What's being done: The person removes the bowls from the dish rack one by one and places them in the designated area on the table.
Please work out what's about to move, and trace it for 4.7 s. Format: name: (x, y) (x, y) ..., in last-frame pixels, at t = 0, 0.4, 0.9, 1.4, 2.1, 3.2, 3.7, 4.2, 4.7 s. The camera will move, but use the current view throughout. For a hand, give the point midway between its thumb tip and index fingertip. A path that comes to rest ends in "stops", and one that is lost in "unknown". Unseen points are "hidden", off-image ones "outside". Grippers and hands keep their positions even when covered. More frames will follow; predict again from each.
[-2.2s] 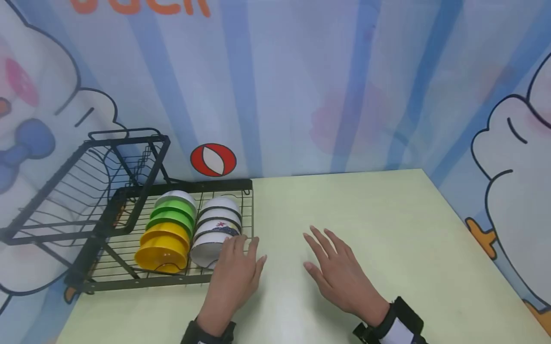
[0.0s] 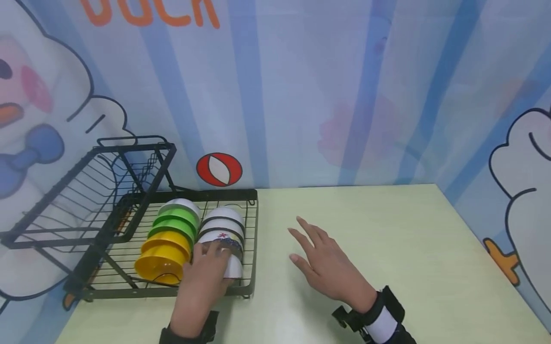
plain white bowl: (223, 265) (223, 265) (223, 265) (221, 265) (222, 261) (221, 258) (221, 259) (223, 256) (244, 256)
left hand: (235, 260) (234, 262) (229, 259) (229, 259) (225, 255) (223, 256) (220, 252) (219, 248) (237, 245)

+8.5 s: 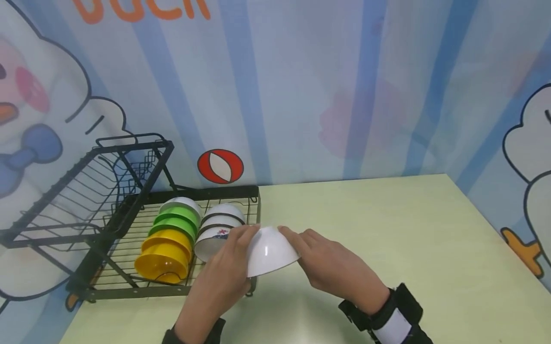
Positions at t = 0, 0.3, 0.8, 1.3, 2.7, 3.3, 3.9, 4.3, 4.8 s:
left hand: (254, 245) (254, 245) (254, 246) (254, 247) (255, 246) (256, 246) (257, 246) (259, 245) (270, 240)
right hand: (289, 239) (289, 240) (289, 240) (288, 241) (290, 242) (290, 242) (290, 241) (291, 238) (298, 233)

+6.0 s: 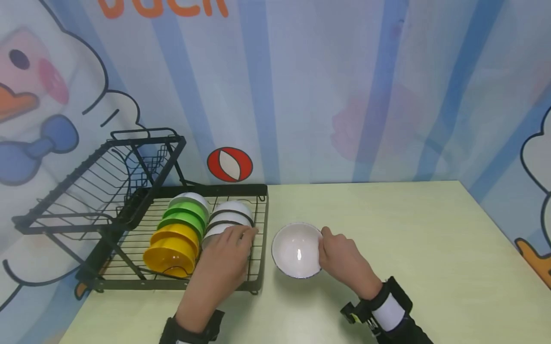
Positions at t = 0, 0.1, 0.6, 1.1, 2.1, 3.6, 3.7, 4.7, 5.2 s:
white floral bowl with dark blue rim: (224, 238) (224, 238) (224, 238) (229, 243) (227, 247) (226, 250) (226, 250) (228, 254) (231, 256)
left hand: (252, 238) (251, 238) (246, 238) (240, 235) (240, 237) (238, 241) (238, 241) (245, 247) (247, 249)
right hand: (318, 238) (318, 239) (319, 243) (321, 240) (333, 231) (343, 217) stops

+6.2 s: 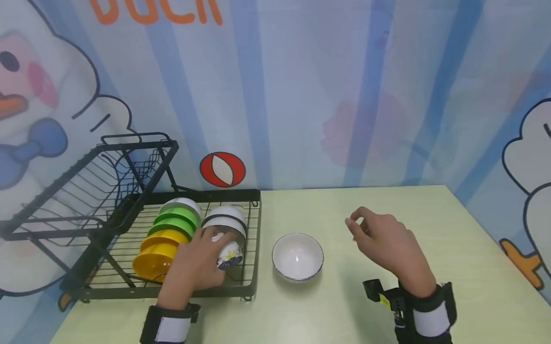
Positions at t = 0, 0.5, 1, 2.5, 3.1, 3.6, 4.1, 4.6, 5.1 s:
white floral bowl with dark blue rim: (224, 252) (222, 254) (222, 254) (229, 251) (230, 250) (234, 250) (238, 251) (243, 254) (247, 257)
left hand: (232, 248) (228, 248) (226, 250) (238, 245) (238, 243) (241, 243) (246, 245) (251, 250) (255, 253)
right hand: (340, 219) (340, 220) (339, 221) (336, 222) (336, 221) (334, 222) (332, 223) (330, 224) (327, 225)

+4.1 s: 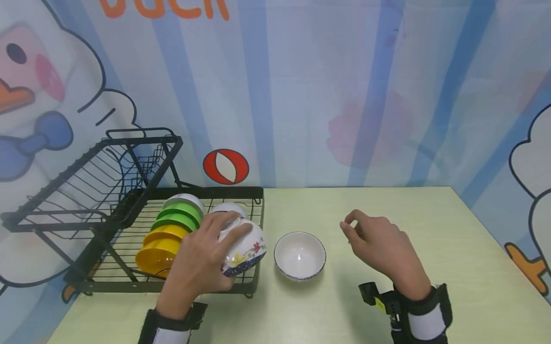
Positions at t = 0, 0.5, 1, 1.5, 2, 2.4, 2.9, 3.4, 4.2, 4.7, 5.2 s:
white floral bowl with dark blue rim: (240, 248) (245, 252) (249, 255) (251, 257) (255, 260) (259, 263) (264, 265) (272, 266) (288, 268) (291, 269) (296, 271)
left hand: (248, 243) (253, 248) (257, 251) (259, 255) (262, 258) (265, 261) (270, 264) (276, 263) (290, 266) (294, 267) (299, 269)
right hand: (336, 223) (333, 224) (330, 225) (327, 226) (323, 229) (321, 231) (316, 234) (311, 237) (308, 243) (308, 244) (300, 245)

